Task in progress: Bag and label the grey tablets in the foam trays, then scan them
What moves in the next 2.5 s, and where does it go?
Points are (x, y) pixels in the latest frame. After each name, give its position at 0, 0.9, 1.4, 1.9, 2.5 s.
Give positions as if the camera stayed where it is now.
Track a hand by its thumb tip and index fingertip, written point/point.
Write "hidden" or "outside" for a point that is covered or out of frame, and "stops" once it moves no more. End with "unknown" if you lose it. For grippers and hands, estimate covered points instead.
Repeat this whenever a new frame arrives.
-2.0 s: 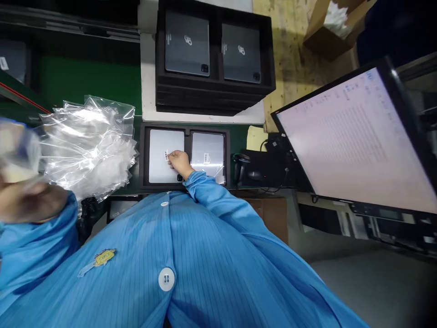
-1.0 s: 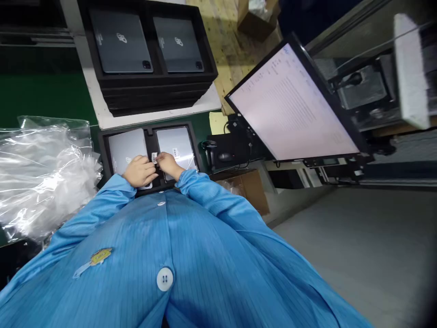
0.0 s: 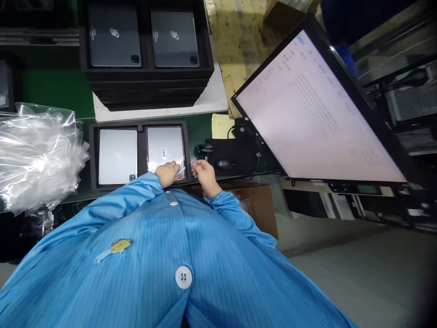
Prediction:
small white barcode label: (165, 152) (165, 152) (163, 153) (163, 151) (188, 161)
clear plastic bag: (166, 153) (165, 156) (108, 147) (31, 156) hidden
left hand: (180, 176)/(177, 172) (153, 164)/(154, 168) (102, 151)/(106, 155) (60, 172)/(47, 173) (170, 172)/(176, 163)
right hand: (192, 164)/(194, 166) (177, 162)/(179, 163) (162, 156)/(165, 157) (162, 154)/(165, 156) (183, 162)/(188, 167)

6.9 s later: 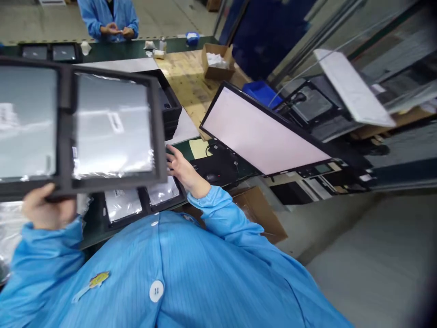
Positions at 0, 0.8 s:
grey tablet: (24, 123) (122, 196)
grey tablet: (113, 126) (161, 185)
black foam tray: (66, 129) (142, 191)
small white barcode label: (5, 116) (120, 194)
small white barcode label: (116, 122) (160, 185)
clear plastic bag: (24, 125) (122, 198)
clear plastic bag: (113, 128) (161, 187)
left hand: (66, 191)/(67, 178) (142, 222)/(142, 230)
right hand: (168, 161)/(164, 151) (185, 181)/(187, 174)

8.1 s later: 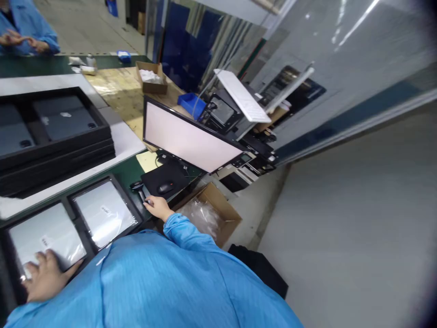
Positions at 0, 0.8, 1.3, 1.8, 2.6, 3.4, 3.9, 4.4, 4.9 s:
grey tablet: (46, 239) (46, 239) (46, 239) (46, 239) (57, 239) (25, 254) outside (8, 256) (26, 253)
small white barcode label: (45, 242) (45, 242) (48, 251) (47, 250) (46, 253) (55, 248) (60, 246) hidden hidden
clear plastic bag: (46, 241) outside outside outside hidden hidden hidden hidden hidden
left hand: (81, 255)/(58, 236) outside/(13, 281) outside outside (90, 249)/(91, 241) (61, 264)/(69, 256) (0, 299)/(32, 272) (45, 270)/(64, 254) (110, 234)/(112, 231)
right hand: (143, 204)/(144, 202) (83, 236)/(82, 235) (63, 245)/(59, 248) (63, 245)/(60, 246) (60, 246)/(72, 245) (74, 244)/(73, 246) (72, 241)/(73, 244) (96, 232)/(104, 233) (135, 221)/(139, 224)

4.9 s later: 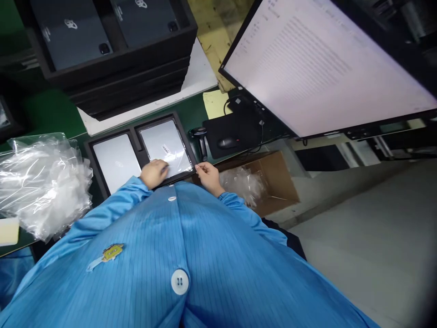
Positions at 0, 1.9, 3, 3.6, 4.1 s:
grey tablet: (166, 149) (166, 149) (166, 149) (147, 149) (163, 152)
small white barcode label: (166, 150) (167, 150) (200, 156) (172, 156) hidden
right hand: (195, 165)/(196, 169) (168, 154)/(170, 155) (196, 158)/(204, 165) (177, 151)/(179, 151) (187, 161)/(188, 156)

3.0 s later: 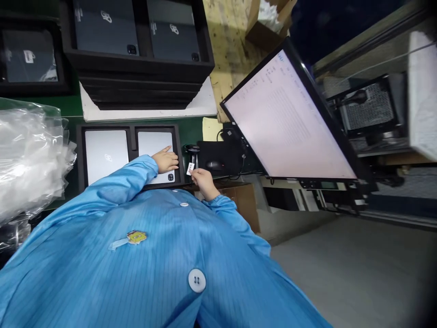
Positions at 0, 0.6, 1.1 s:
grey tablet: (156, 155) (143, 149) (156, 156)
small white barcode label: (190, 169) (164, 162) hidden
left hand: (178, 168)/(175, 168) (140, 166)/(142, 157) (85, 179)/(80, 181)
right hand: (187, 170)/(192, 178) (170, 159)/(172, 160) (177, 170)/(178, 166)

